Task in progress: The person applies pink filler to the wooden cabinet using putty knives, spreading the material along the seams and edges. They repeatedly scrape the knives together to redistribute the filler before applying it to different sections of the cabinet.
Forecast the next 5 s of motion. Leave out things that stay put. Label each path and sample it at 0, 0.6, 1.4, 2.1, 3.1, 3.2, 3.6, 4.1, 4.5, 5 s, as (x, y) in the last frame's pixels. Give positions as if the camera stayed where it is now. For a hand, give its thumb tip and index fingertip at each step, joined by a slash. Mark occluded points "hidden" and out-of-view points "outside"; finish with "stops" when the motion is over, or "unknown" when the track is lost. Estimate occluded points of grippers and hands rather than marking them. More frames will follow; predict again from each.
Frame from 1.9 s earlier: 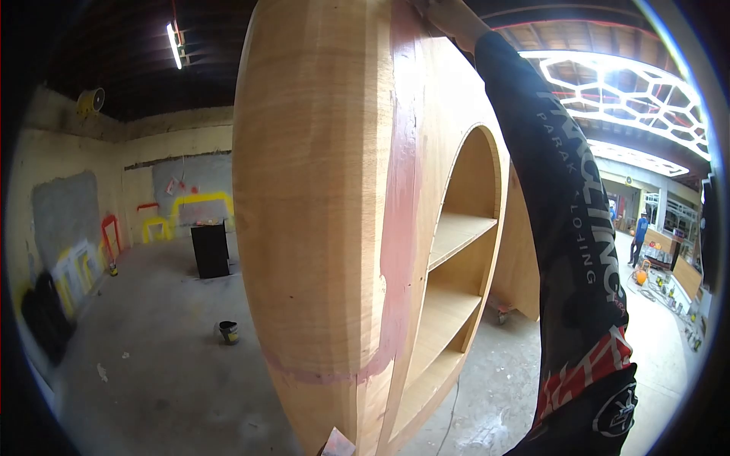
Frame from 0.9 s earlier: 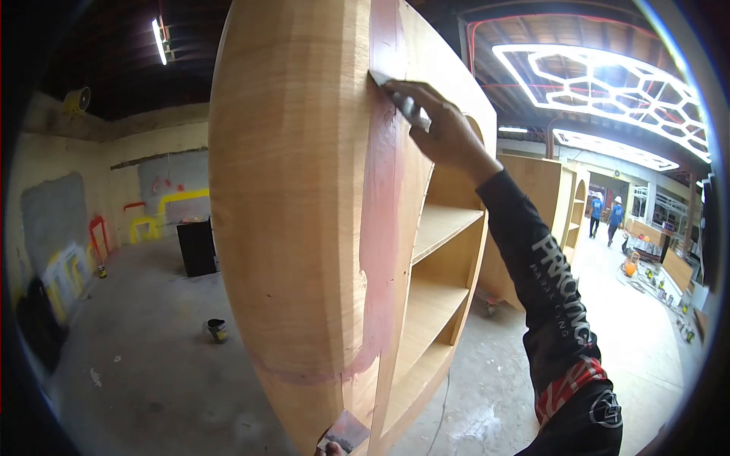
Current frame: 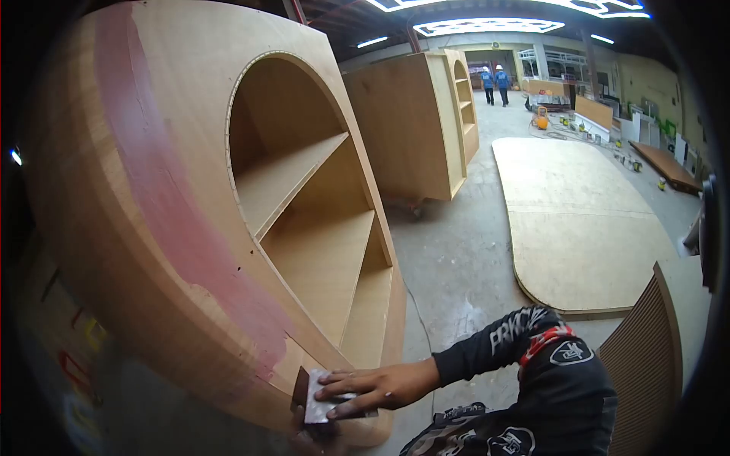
wide metal putty knife: (303, 397) (315, 422) (308, 438) (318, 433) (369, 399) (406, 402) (465, 367) (467, 353) (462, 355) (444, 370)
wide metal putty knife: (331, 398) (187, 14) (94, 26) (123, 120) (388, 377) (428, 375) (478, 320) (503, 309) (511, 339) (481, 321)
left hand: (297, 410)/(304, 396) (297, 429)/(307, 442) (298, 449)/(302, 440) (303, 440)/(307, 432) (365, 410)/(358, 397) (399, 414)/(389, 399) (462, 380)/(447, 375) (458, 364)/(451, 358) (457, 367)/(448, 360) (462, 373)/(438, 382)
right hand: (368, 402)/(331, 413) (202, 29)/(177, 8) unknown

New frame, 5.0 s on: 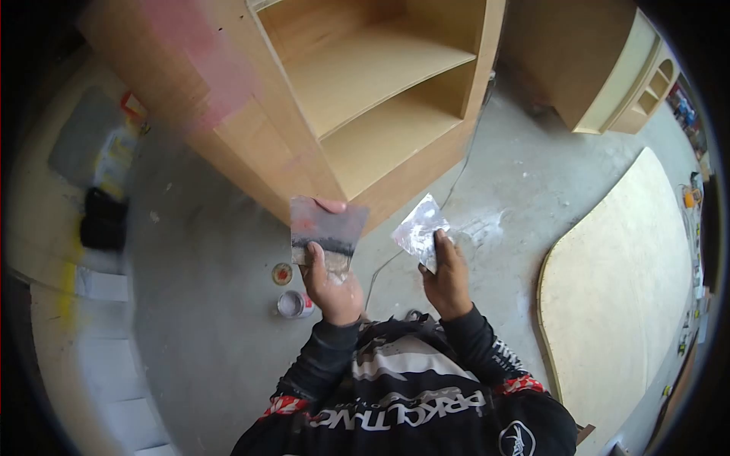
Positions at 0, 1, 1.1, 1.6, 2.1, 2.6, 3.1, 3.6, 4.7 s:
wide metal putty knife: (326, 231) (342, 262) (336, 269) (379, 277) (388, 276) (399, 285) (364, 267) (351, 273) (332, 251)
wide metal putty knife: (422, 231) (356, 303) (367, 292) (449, 224) (424, 260) (426, 238) (415, 255) (425, 251) (427, 259)
left hand: (336, 251)/(313, 236) (331, 280)/(348, 270) (328, 275)/(345, 258) (358, 278)/(366, 258) (376, 277)/(380, 262) (382, 281)/(387, 266) (341, 270)/(343, 254) (328, 280)/(333, 262) (324, 263)/(314, 248)
right hand: (440, 233)/(432, 232) (392, 324)/(368, 329) (393, 314)/(367, 308) (436, 230)/(432, 236) (402, 254)/(389, 255) (413, 240)/(397, 240) (403, 268)/(409, 279) (407, 258)/(402, 262) (444, 247)/(425, 255)

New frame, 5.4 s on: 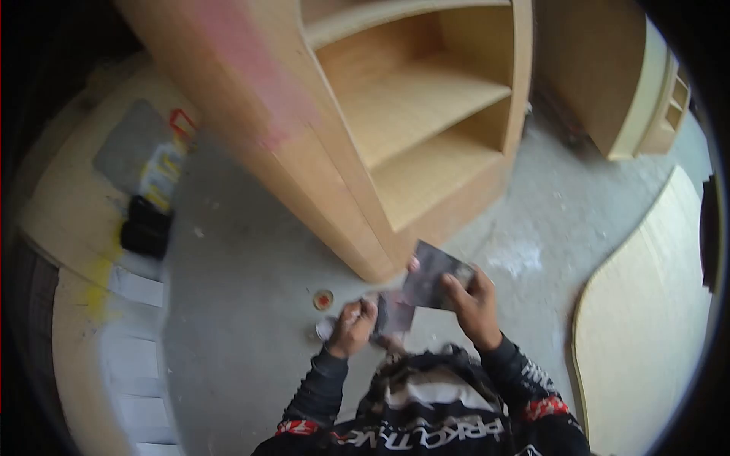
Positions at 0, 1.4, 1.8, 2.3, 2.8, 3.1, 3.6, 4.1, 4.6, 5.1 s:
wide metal putty knife: (391, 313) (301, 242) (289, 251) (300, 241) (312, 234) (312, 242) (299, 228) (293, 220) (308, 258) (302, 252)
wide metal putty knife: (436, 277) (285, 71) (282, 83) (295, 62) (300, 73) (293, 61) (286, 180) (326, 240) (302, 239) (364, 268)
left hand: (372, 303)/(369, 316) (298, 249)/(301, 238) (282, 261)/(287, 253) (294, 249)/(299, 240) (306, 240)/(313, 230) (302, 252)/(308, 244) (285, 230)/(293, 221) (292, 245)/(288, 229) (307, 262)/(316, 249) (299, 263)/(300, 247)
right hand: (446, 276)/(448, 277) (301, 83)/(288, 68) (295, 97)/(280, 80) (302, 79)/(299, 57) (318, 88)/(303, 71) (315, 70)/(288, 62) (314, 200)/(276, 184) (340, 225)/(328, 228) (330, 265)/(301, 243) (372, 265)/(365, 259)

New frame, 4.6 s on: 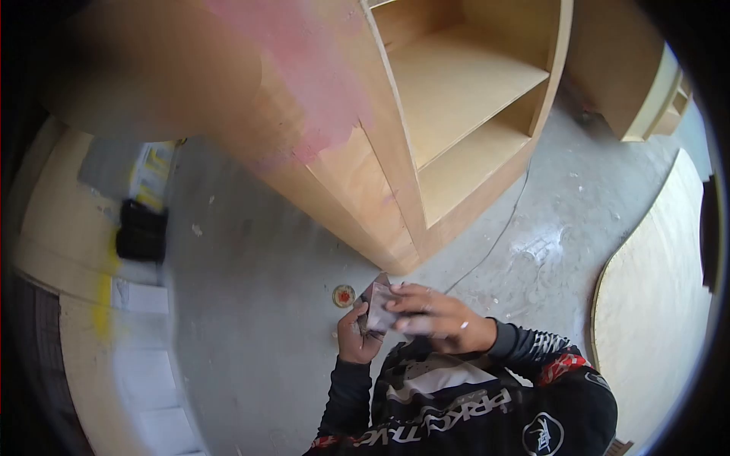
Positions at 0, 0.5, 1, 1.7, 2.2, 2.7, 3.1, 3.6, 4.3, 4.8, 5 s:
wide metal putty knife: (370, 303) (370, 308) (320, 299) (282, 293) (285, 294) (296, 293) (295, 297) (293, 284) (290, 290) (287, 280) (260, 271)
wide metal putty knife: (386, 308) (437, 307) (352, 258) (306, 175) (328, 203) (335, 211) (321, 174) (325, 238) (329, 178) (311, 293) (342, 294)
left hand: (371, 310)/(376, 289) (370, 323)/(367, 300) (316, 309)/(319, 294) (283, 297)/(288, 285) (285, 298)/(292, 285) (293, 299)/(297, 286) (292, 304)/(299, 290) (279, 282)/(288, 271) (276, 287)/(290, 275) (274, 278)/(285, 268) (258, 286)/(259, 266)
right hand: (423, 333)/(396, 326) (447, 303)/(436, 295) (367, 264)/(360, 245) (315, 200)/(304, 172) (334, 227)/(324, 197) (337, 226)/(329, 207) (337, 194)/(309, 176) (341, 260)/(323, 235) (343, 202)/(321, 179) (329, 310)/(307, 294) (349, 300)/(346, 288)

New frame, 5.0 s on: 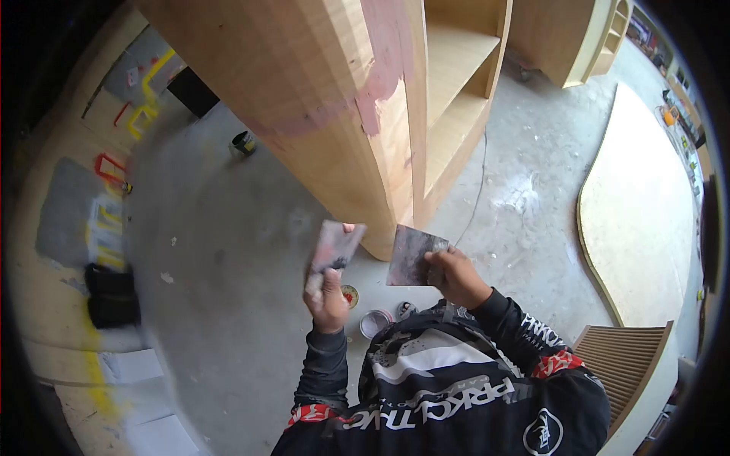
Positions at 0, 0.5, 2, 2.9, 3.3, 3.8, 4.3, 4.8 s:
wide metal putty knife: (334, 251) (357, 265) (335, 260) (354, 274) (330, 282) (329, 317) (277, 373) (277, 353)
wide metal putty knife: (415, 258) (388, 145) (393, 189) (388, 186) (405, 268) (376, 170) (328, 129) (297, 370)
left hand: (337, 271)/(331, 245) (351, 281)/(353, 257) (318, 255)/(329, 235) (339, 277)/(350, 257) (315, 288)/(318, 259) (318, 327)/(316, 299) (267, 381)/(268, 356) (263, 353)/(277, 334)
right hand: (427, 260)/(415, 251) (408, 178)/(398, 140) (420, 210)/(392, 196) (412, 206)/(385, 182) (423, 277)/(397, 260) (368, 192)/(389, 156) (308, 159)/(341, 114) (324, 389)/(288, 388)

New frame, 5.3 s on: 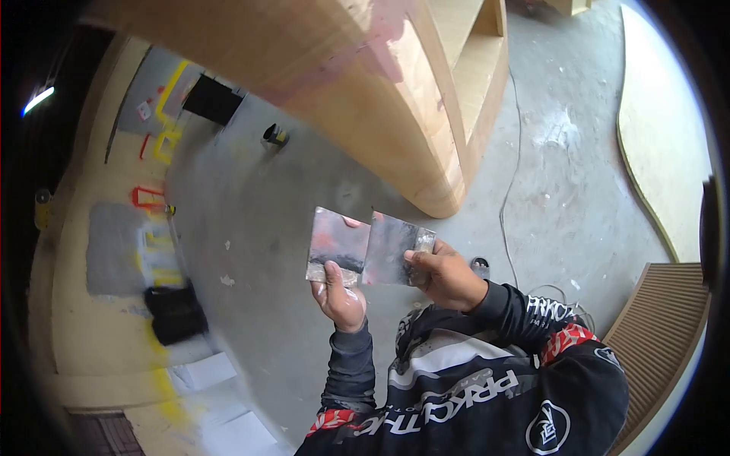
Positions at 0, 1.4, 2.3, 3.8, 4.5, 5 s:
wide metal putty knife: (338, 247) (360, 244) (320, 220) (320, 232) (375, 211) (385, 250)
wide metal putty knife: (397, 251) (384, 128) (382, 207) (313, 156) (436, 170) (382, 43)
left hand: (327, 264)/(321, 242) (345, 241)/(352, 231) (306, 210)/(320, 193) (306, 231)/(317, 220) (363, 236)/(379, 212) (385, 260)/(383, 239)
right hand: (408, 253)/(396, 238) (382, 147)/(387, 110) (400, 228)/(372, 206) (338, 192)/(315, 154) (461, 161)/(433, 149) (407, 60)/(375, 41)

